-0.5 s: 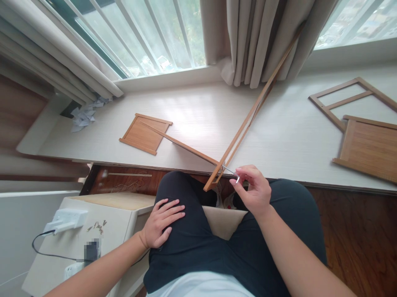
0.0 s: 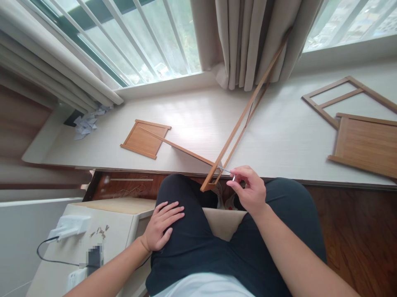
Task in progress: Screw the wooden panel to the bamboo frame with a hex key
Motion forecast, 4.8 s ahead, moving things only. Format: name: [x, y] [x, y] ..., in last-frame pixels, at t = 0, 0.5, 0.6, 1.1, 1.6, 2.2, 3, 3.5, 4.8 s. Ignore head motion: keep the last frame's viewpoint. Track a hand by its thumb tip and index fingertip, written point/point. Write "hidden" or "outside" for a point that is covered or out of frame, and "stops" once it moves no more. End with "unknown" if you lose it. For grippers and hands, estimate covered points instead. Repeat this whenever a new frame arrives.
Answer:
metal hex key: [228, 172] [226, 170] [226, 171] [226, 171] [225, 172] [237, 175] [188, 257] [161, 250] [115, 233]
left hand: [173, 229]/[185, 216] [173, 229]/[185, 216] [173, 229]/[185, 216] [173, 230]/[185, 216] [173, 229]/[185, 216] [172, 228]/[185, 215] [182, 274]/[185, 257] [149, 261]/[153, 265] [105, 236]/[110, 236]
right hand: [228, 182]/[231, 173] [228, 180]/[230, 176] [229, 179]/[230, 176] [230, 176]/[230, 179] [227, 180]/[229, 176] [241, 170]/[241, 171] [192, 267]/[190, 270] [165, 272]/[168, 255] [195, 249]/[200, 240]

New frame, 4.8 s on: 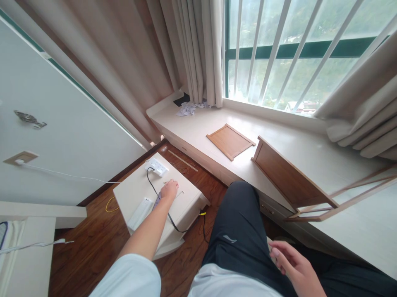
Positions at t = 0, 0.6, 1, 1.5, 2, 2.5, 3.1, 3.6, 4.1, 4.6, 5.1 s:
long bamboo side frame: [350, 196] [350, 196] [350, 196] [378, 179] [371, 181] [375, 183] [378, 183] [375, 182] [379, 179] [372, 179] [370, 179]
wooden shelf panel: [288, 177] [288, 177] [288, 177] [288, 177] [286, 168] [284, 167] [282, 166] [279, 168] [278, 165] [275, 164] [273, 164]
left hand: [178, 185]/[178, 188] [239, 202]/[240, 205] [303, 237]/[300, 243] [285, 200]/[281, 203] [300, 214]/[293, 209] [303, 216]/[293, 208] [299, 216]/[295, 209] [301, 216]/[296, 210] [306, 213]/[301, 214] [306, 212]/[300, 213] [309, 213]/[302, 214]
right hand: [273, 251]/[268, 247] [273, 233]/[266, 231] [305, 234]/[295, 239] [326, 224]/[318, 226] [313, 218]/[308, 221] [306, 215]/[303, 219] [314, 217]/[309, 220] [307, 221]/[306, 222] [304, 219]/[301, 218] [302, 218]/[299, 217] [301, 217]/[299, 216]

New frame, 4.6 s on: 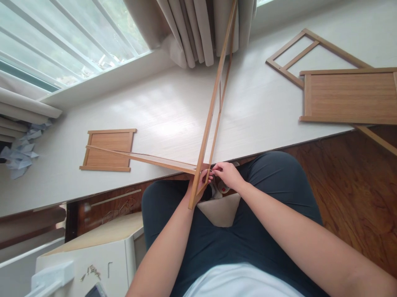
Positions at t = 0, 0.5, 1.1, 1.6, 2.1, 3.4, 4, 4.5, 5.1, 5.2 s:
long bamboo side frame: [216, 101] [215, 102] [215, 103] [213, 104] [213, 103] [216, 101] [214, 112] stops
wooden shelf panel: [148, 159] [147, 160] [145, 159] [145, 159] [146, 159] [148, 163] [151, 181] stops
left hand: [209, 168]/[210, 170] [210, 168]/[210, 170] [209, 168]/[208, 169] [207, 168]/[207, 168] [208, 169]/[208, 169] [189, 193]/[190, 190] outside [109, 294]/[111, 283] [118, 271]/[119, 268] [119, 270]/[118, 268]
right hand: [214, 171]/[212, 173] [213, 170]/[211, 172] [212, 170]/[210, 173] [210, 171]/[207, 173] [208, 172]/[207, 171] [216, 174]/[215, 172] [220, 180]/[221, 178] [221, 186]/[223, 182] [219, 194]/[222, 190] [219, 194]/[222, 191]

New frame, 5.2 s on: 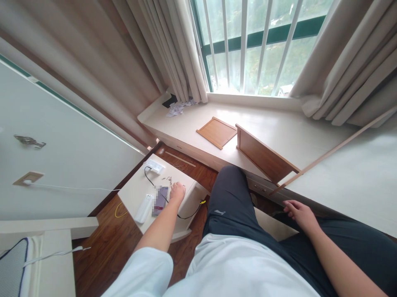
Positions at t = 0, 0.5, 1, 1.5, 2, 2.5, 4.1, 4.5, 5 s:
metal hex key: hidden hidden [189, 182] [294, 197] [307, 188] [307, 176] stops
long bamboo side frame: [336, 148] [336, 148] [336, 148] [336, 148] [336, 148] [345, 141] hidden [354, 140] [354, 141]
left hand: [182, 187]/[180, 186] [180, 184]/[181, 185] [191, 180]/[191, 183] [290, 194]/[292, 197] [313, 187]/[311, 188] [300, 171]/[310, 163] unknown
right hand: [284, 202]/[283, 204] [284, 201]/[282, 205] [282, 197]/[280, 201] [294, 202]/[283, 208] [315, 192]/[304, 200] [316, 178]/[310, 188] [317, 181]/[313, 172] [318, 180]/[310, 177] [321, 176]/[310, 183]

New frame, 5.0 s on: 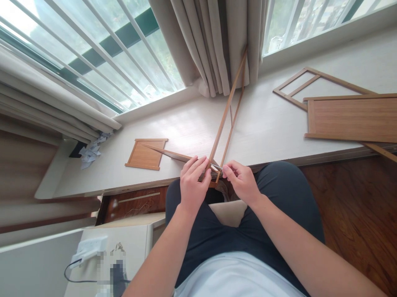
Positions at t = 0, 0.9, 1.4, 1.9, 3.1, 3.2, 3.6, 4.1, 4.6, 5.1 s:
metal hex key: [217, 168] [217, 168] [217, 167] [217, 168] [219, 169] [219, 170] [229, 170] [228, 174] stops
long bamboo side frame: [229, 117] [227, 117] [228, 118] [228, 118] [228, 118] [228, 118] [228, 118] [224, 119] [225, 123] [224, 124]
left hand: [207, 169]/[211, 160] [204, 169]/[210, 160] [203, 163]/[207, 159] [203, 162]/[207, 161] [202, 165]/[206, 158] [199, 167]/[203, 160] [199, 179]/[199, 179] [217, 173]/[218, 172] stops
right hand: [223, 166]/[223, 175] [223, 168]/[223, 174] [223, 168]/[221, 170] [223, 168]/[221, 169] [225, 167]/[225, 173] [227, 166]/[226, 172] [232, 171]/[233, 174] stops

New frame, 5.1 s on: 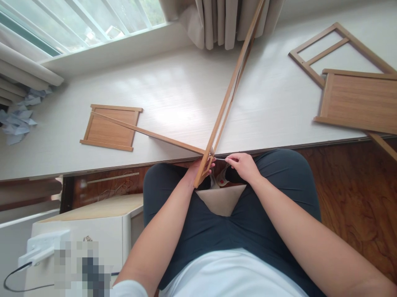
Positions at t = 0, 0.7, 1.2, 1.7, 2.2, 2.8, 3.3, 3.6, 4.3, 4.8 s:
long bamboo side frame: [230, 92] [229, 95] [227, 98] stops

